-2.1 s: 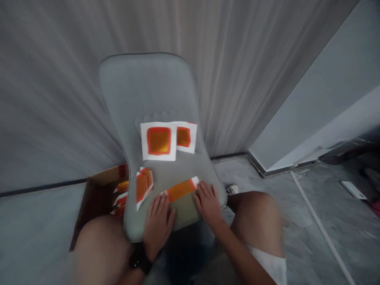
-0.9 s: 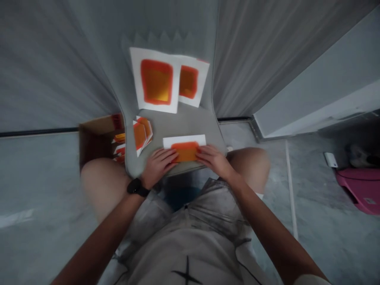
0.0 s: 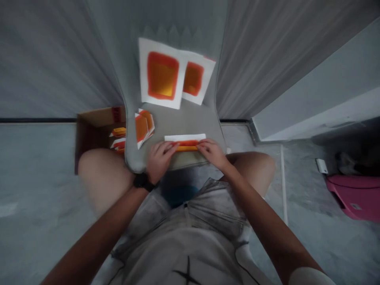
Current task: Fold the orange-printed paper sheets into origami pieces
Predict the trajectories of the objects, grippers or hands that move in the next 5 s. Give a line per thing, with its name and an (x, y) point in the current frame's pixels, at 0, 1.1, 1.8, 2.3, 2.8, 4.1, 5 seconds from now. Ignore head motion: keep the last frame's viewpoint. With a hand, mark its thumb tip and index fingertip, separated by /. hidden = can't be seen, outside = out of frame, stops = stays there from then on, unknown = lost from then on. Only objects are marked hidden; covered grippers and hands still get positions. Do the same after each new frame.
left hand: (173, 151)/(179, 145) (182, 162)/(185, 148) (182, 162)/(185, 148) (181, 161)/(184, 147) (181, 161)/(183, 147) (175, 163)/(177, 146) (201, 167)/(203, 149)
right hand: (197, 145)/(195, 147) (188, 157)/(188, 143) (189, 155)/(189, 142) (194, 153)/(194, 142) (193, 153)/(194, 143) (174, 160)/(180, 143) (199, 154)/(202, 141)

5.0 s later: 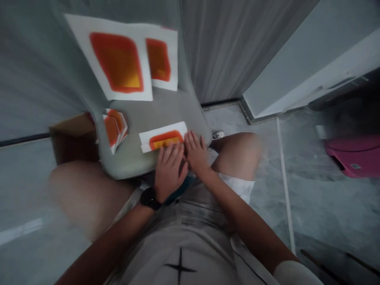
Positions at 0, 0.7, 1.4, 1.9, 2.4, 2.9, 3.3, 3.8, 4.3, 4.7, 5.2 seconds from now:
orange-printed white paper sheet: (164, 139) (164, 139) (164, 140) (164, 141) (165, 141) (166, 139) (170, 142) (173, 146) (169, 144) (162, 147) (165, 143)
left hand: (183, 163)/(182, 144) (163, 168)/(157, 150) (159, 171)/(153, 153) (158, 170)/(153, 154) (155, 152)/(154, 144) (153, 144)/(156, 142) (157, 144)/(160, 139) (163, 145)/(161, 136) (163, 148)/(165, 141) (131, 152)/(132, 138) (162, 149)/(162, 137)
right hand: (182, 149)/(184, 134) (177, 152)/(185, 134) (168, 158)/(168, 145) (186, 150)/(186, 138) (178, 145)/(177, 142) (178, 135)/(177, 131) (180, 142)/(178, 136) (177, 131)/(174, 145) (165, 138)/(164, 143) (159, 148)/(160, 137) (178, 135)/(182, 131)

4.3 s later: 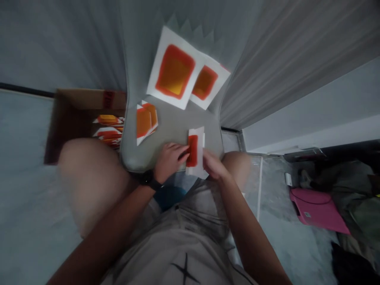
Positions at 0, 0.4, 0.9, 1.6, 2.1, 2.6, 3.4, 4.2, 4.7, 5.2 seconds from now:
orange-printed white paper sheet: (195, 152) (182, 152) (187, 149) (183, 149) stops
left hand: (188, 154)/(190, 148) (162, 147)/(167, 135) (185, 154)/(187, 143) (188, 156)/(186, 140) (182, 154)/(184, 139) (183, 152)/(189, 139) (186, 153)/(188, 139) (188, 157)/(186, 138) (185, 151)/(185, 138) (183, 142)/(184, 136)
right hand: (197, 146)/(190, 149) (180, 152)/(183, 142) (200, 146)/(202, 143) (191, 146)/(188, 137) (190, 150)/(190, 139) (188, 151)/(186, 140) (187, 148)/(186, 138) (186, 141)/(185, 131) (190, 135)/(193, 130) (188, 131)/(187, 130)

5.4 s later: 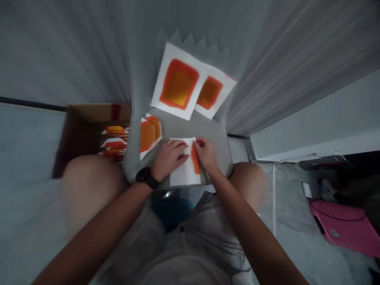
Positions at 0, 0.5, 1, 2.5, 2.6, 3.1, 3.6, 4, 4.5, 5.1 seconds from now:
orange-printed white paper sheet: (185, 162) (185, 162) (185, 163) (185, 164) (185, 164) (186, 164) (186, 163) (195, 171) stops
left hand: (188, 153)/(189, 147) (187, 151)/(187, 138) (187, 151)/(188, 138) (187, 156)/(188, 141) (187, 155)/(189, 141) (186, 155)/(188, 141) (187, 156)/(187, 141) (191, 148)/(191, 148) (189, 151)/(187, 155) (191, 152)/(184, 156)
right hand: (194, 141)/(193, 141) (195, 145)/(189, 143) (194, 146)/(193, 141) (189, 152)/(182, 146) (189, 152)/(182, 146) (189, 153)/(183, 147) (190, 143)/(192, 149) (193, 149)/(193, 152) (192, 154)/(192, 159) (192, 152)/(194, 158)

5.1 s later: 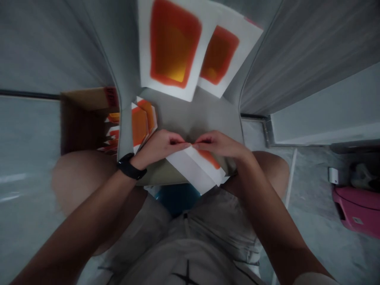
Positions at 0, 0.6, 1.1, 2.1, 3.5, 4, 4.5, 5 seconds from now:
orange-printed white paper sheet: (197, 166) (196, 167) (195, 166) (203, 163) (187, 147) (190, 150) stops
left hand: (191, 145)/(184, 149) (190, 144)/(187, 148) (189, 144)/(187, 146) (188, 148)/(183, 152) (172, 155)/(169, 151) (170, 163)/(166, 153) (172, 187)/(178, 172) (173, 191)/(176, 172)
right hand: (192, 146)/(196, 152) (192, 147)/(195, 152) (197, 149)/(195, 151) (201, 145)/(200, 151) (184, 174)/(176, 169) (184, 167)/(185, 168) (184, 166)/(184, 168) (180, 186)/(177, 170)

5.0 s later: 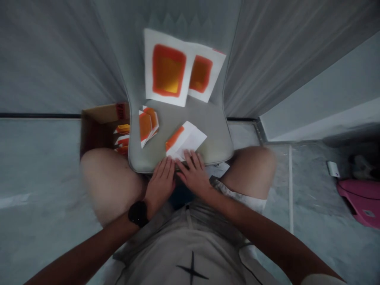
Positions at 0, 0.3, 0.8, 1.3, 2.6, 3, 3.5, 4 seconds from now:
left hand: (173, 177)/(176, 161) (173, 177)/(176, 159) (186, 170)/(182, 151) (177, 134)/(182, 128) (181, 131)/(183, 121) (181, 132)/(184, 122) (180, 132)/(181, 118) (181, 126)/(181, 121)
right hand: (179, 172)/(176, 158) (187, 170)/(186, 156) (201, 135)/(201, 133) (185, 122)/(187, 125) (183, 130)/(180, 126) (184, 123)/(183, 124) (182, 124)/(186, 126) (186, 130)/(189, 131)

